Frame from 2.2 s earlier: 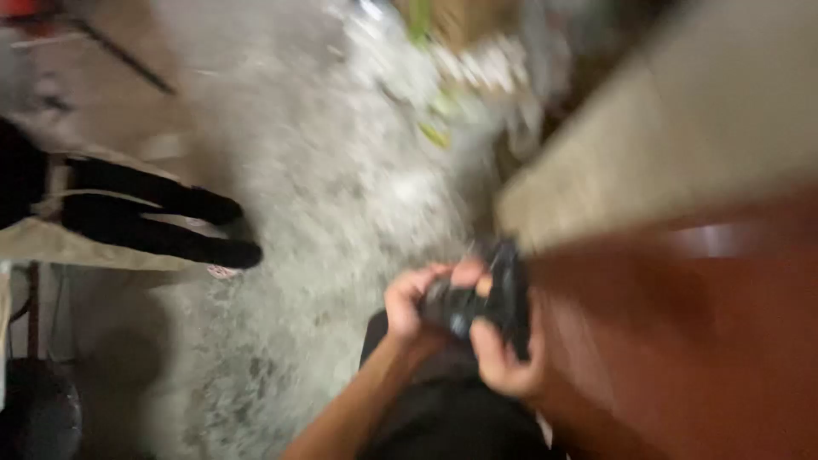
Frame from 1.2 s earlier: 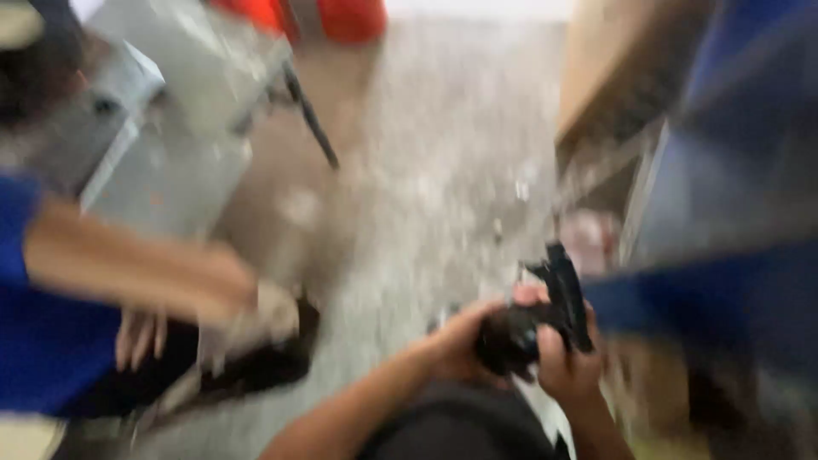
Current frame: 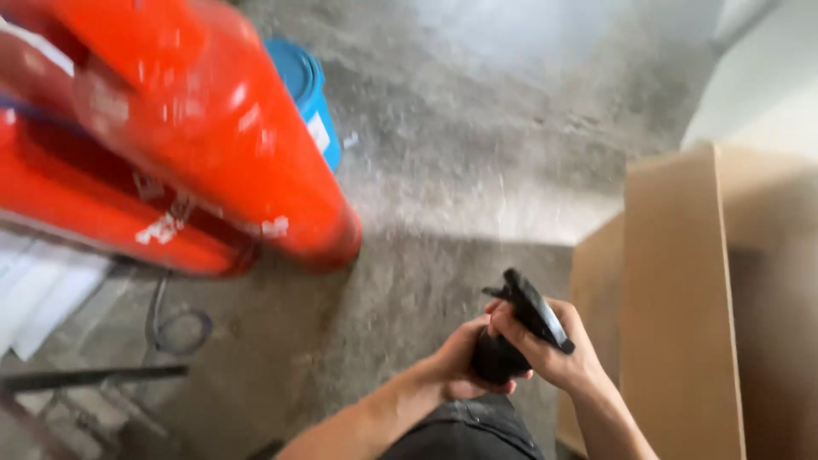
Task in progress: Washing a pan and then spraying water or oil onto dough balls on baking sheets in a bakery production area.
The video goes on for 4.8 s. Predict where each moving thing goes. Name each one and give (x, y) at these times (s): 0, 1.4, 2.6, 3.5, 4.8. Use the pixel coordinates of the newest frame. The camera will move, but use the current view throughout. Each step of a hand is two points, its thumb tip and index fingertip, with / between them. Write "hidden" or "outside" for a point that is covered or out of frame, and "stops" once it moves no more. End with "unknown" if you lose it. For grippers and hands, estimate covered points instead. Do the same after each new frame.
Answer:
black spray bottle: (509, 339) outside outside outside outside
left hand: (500, 309)/(529, 318) outside outside outside outside
right hand: (502, 311)/(502, 316) outside outside outside outside

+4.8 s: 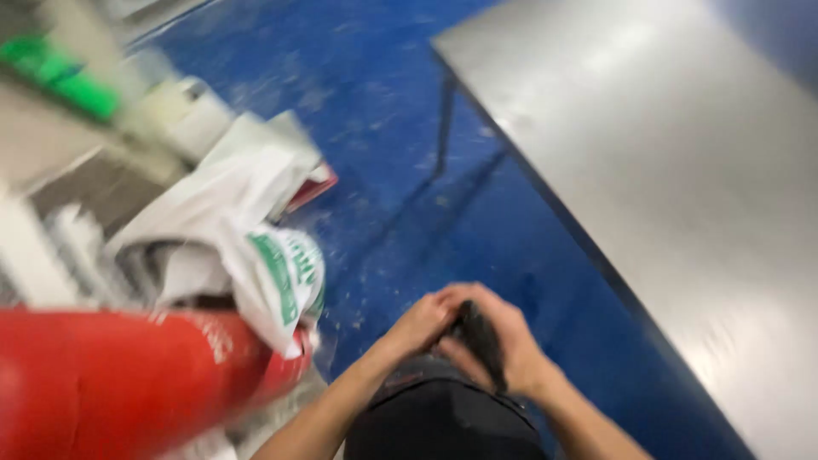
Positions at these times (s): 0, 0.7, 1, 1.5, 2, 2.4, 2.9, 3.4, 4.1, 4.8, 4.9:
black spray bottle: (473, 339) (383, 36) outside outside outside outside outside outside outside outside outside
left hand: (461, 300)/(471, 300) (373, 55)/(384, 75) outside/(358, 4) outside outside outside outside outside outside outside outside
right hand: (443, 335)/(446, 299) (354, 4)/outside outside outside outside outside outside outside outside outside outside

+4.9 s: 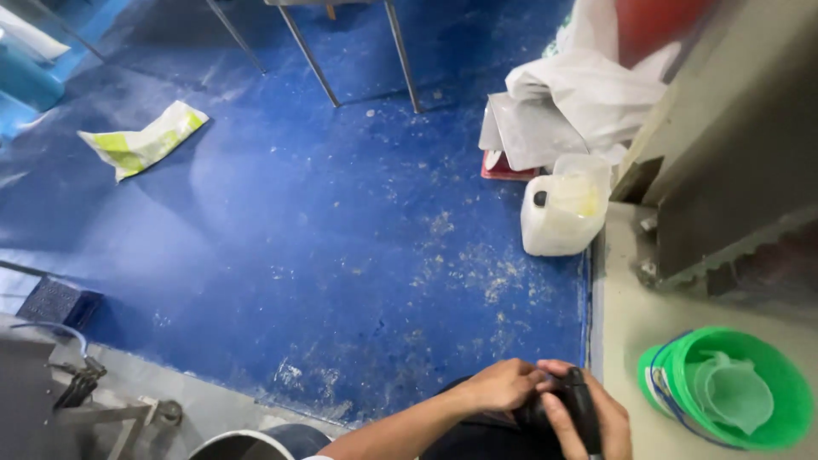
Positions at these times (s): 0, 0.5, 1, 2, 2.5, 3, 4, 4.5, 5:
black spray bottle: (562, 409) outside outside hidden outside outside hidden hidden hidden
left hand: (545, 375)/(538, 387) outside outside unknown
right hand: (554, 396)/(554, 368) outside outside outside outside outside unknown

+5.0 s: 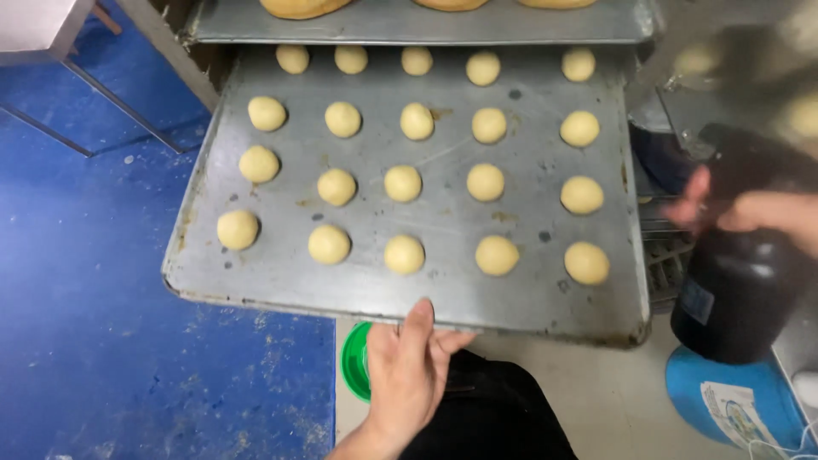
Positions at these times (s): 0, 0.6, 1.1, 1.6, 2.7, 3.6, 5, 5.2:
black spray bottle: (741, 262) (692, 182) (658, 293) (754, 307) (606, 219) (610, 302) (645, 323) (627, 355)
baking sheet with dough balls: (409, 160) (427, 177) (435, 164) (426, 132) (410, 83) stops
baking sheet with dough balls: (426, 107) (426, 107) (426, 107) (426, 107) (426, 107) (419, 176) (405, 203) (402, 224)
left hand: (421, 306)/(444, 287) (440, 323)/(466, 307) (456, 316)/(486, 299) (456, 267)/(482, 277) (454, 152)/(482, 171) (440, 256)/(448, 228) (428, 328)/(429, 328) (420, 377)/(417, 392)
right hand: (702, 196)/(678, 177) (635, 150)/(604, 125) (608, 318)/(566, 278) (740, 300)/(687, 256) (590, 166)/(578, 139) (600, 280)/(571, 246) (621, 307)/(598, 272) (588, 369)/(560, 325)

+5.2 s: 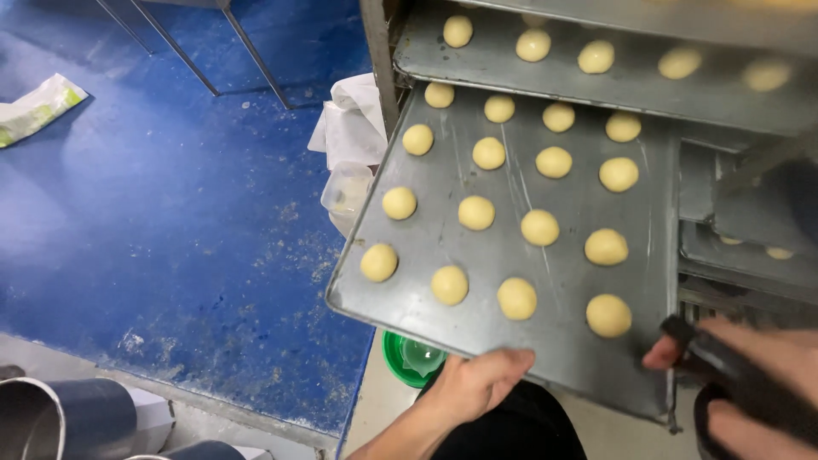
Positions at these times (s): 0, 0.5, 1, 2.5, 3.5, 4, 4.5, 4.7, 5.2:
black spray bottle: (754, 396) (764, 335) (757, 244) outside (806, 426) (696, 373) (673, 276) (662, 248) (624, 378)
baking sheet with dough balls: (514, 211) (498, 233) (507, 245) (505, 205) (580, 132) stops
baking sheet with dough balls: (698, 179) (698, 179) (698, 179) (698, 179) (698, 179) (554, 181) (542, 194) (539, 189) (545, 211)
left hand: (517, 351)/(511, 364) (485, 413)/(505, 377) (485, 443)/(484, 380) (507, 322)/(504, 321) (595, 186)/(606, 193) (548, 192)/(553, 200) (538, 217)/(553, 214) (538, 218)/(552, 213) (534, 288)/(541, 272)
right hand: (700, 398)/(675, 347) (733, 298)/(718, 268) (713, 200)/(687, 180) (737, 435)/(715, 382) (813, 420)/(795, 371) (689, 347)/(667, 305) (649, 234)/(620, 210) (647, 210)/(622, 184) (612, 350)/(591, 323)

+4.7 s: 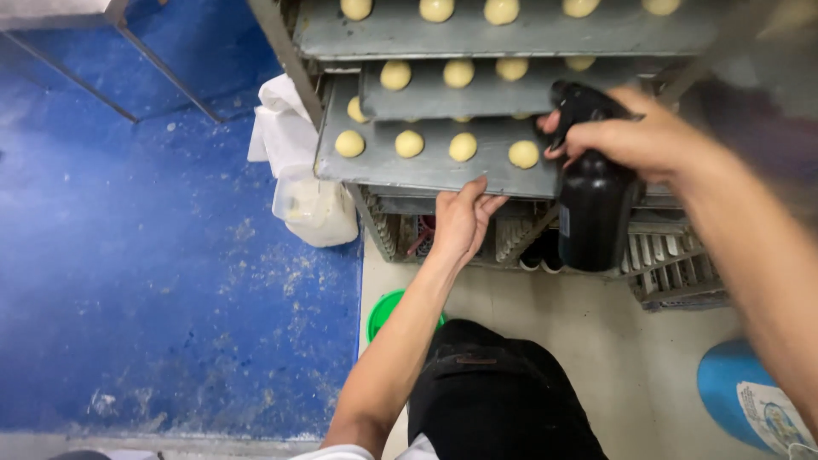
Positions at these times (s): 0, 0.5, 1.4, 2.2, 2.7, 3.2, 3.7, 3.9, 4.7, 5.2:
black spray bottle: (596, 185) (583, 319) (720, 286) (591, 339) (535, 238) (685, 290) (678, 305) (659, 276) (600, 262) (608, 282)
baking sheet with dough balls: (467, 151) (479, 173) (472, 201) (475, 199) (476, 206) (471, 176) (481, 145) (486, 147) (489, 128) (489, 128)
left hand: (479, 182)/(492, 174) (489, 252)/(493, 235) (474, 321)/(479, 291) (485, 322)/(489, 298) (491, 325)/(490, 295) (478, 291)/(479, 279) (491, 202)/(492, 184) (494, 193)/(493, 175) (498, 165)/(510, 174) (491, 154)/(503, 157)
right hand: (574, 151)/(548, 130) (567, 295)/(544, 273) (696, 250)/(672, 227) (547, 310)/(519, 296) (514, 188)/(492, 185) (665, 237)/(635, 214) (680, 264)/(664, 246) (666, 247)/(649, 226) (607, 237)/(597, 211) (617, 255)/(612, 231)

